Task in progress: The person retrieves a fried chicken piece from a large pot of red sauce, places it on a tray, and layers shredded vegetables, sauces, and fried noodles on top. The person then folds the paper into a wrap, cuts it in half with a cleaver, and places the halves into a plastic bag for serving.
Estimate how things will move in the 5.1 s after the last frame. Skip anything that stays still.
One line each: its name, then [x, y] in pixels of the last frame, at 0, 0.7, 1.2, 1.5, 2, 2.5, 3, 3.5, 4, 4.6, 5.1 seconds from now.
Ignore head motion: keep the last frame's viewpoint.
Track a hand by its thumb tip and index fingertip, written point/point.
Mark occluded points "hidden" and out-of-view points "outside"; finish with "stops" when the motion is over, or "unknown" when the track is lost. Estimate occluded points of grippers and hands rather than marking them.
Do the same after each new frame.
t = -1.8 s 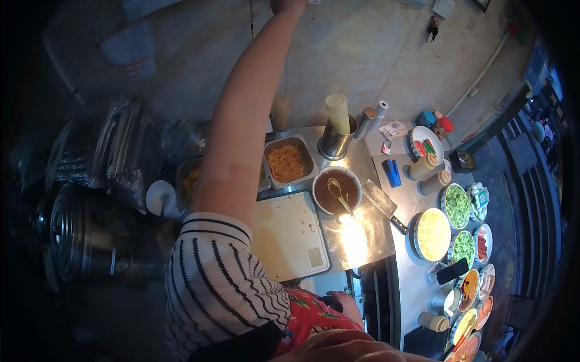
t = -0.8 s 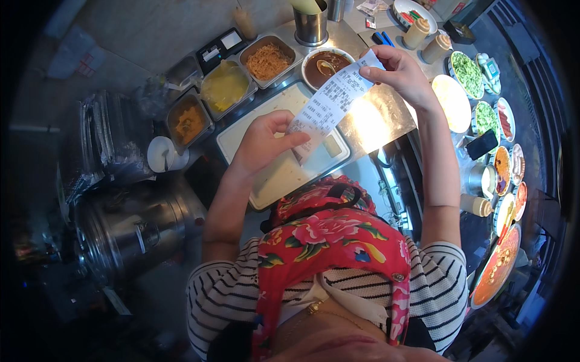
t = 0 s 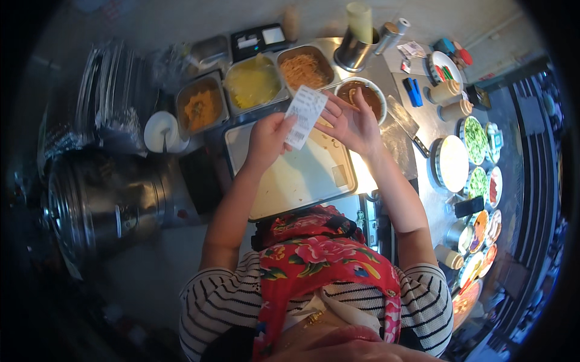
white printed order receipt: [304, 116] [270, 23] [270, 37] [245, 103] [311, 112] [346, 101] outside outside outside stops
left hand: [296, 120]/[298, 127] [257, 138]/[254, 147] [256, 157]/[257, 161] [246, 126]/[249, 110] [306, 76]/[307, 49] [334, 49]/[340, 58] outside outside outside [282, 185]/[284, 164] [261, 193]/[257, 171]
right hand: [345, 97]/[316, 100] [276, 36]/[280, 36] [274, 49]/[271, 45] [260, 104]/[259, 106] [327, 155]/[316, 155] [348, 150]/[344, 147] [377, 141]/[373, 131] [386, 174]/[382, 170] [360, 181]/[354, 181] [362, 185]/[358, 182] [366, 183]/[367, 178]

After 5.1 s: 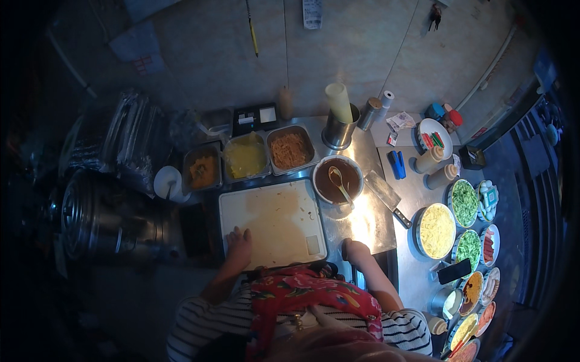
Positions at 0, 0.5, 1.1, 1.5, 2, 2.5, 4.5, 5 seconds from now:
left hand: [247, 251]/[246, 232] [247, 243]/[246, 229] [243, 247]/[243, 227] [244, 242]/[244, 228] [244, 252]/[243, 228] [244, 243]/[244, 229] [246, 239]/[243, 229] [317, 287]/[336, 273]
right hand: [346, 252]/[348, 248] [344, 257]/[347, 247] [342, 256]/[346, 247] [342, 256]/[346, 246] [343, 257]/[346, 247] [343, 256]/[346, 248] [345, 261]/[349, 252] [325, 270]/[321, 266]

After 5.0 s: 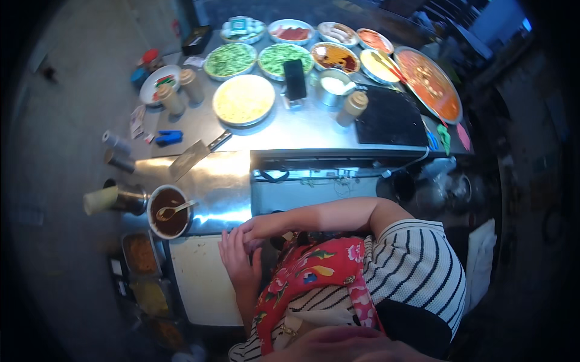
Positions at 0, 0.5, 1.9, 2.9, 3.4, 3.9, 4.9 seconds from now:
white cover cloth: [480, 261] [480, 261] [482, 271] [489, 270] [454, 286] [460, 276] [460, 276]
left hand: [260, 250]/[242, 233] [346, 216]/[348, 196] [448, 217]/[449, 215] [478, 259]/[483, 259] [452, 266]/[458, 271] [398, 248]/[401, 249] [395, 248]/[397, 249]
right hand: [245, 238]/[243, 241] [353, 212]/[342, 211] [483, 274]/[483, 273] [482, 296]/[485, 294] [432, 302]/[431, 301] [376, 273]/[375, 272] [349, 289]/[345, 288]

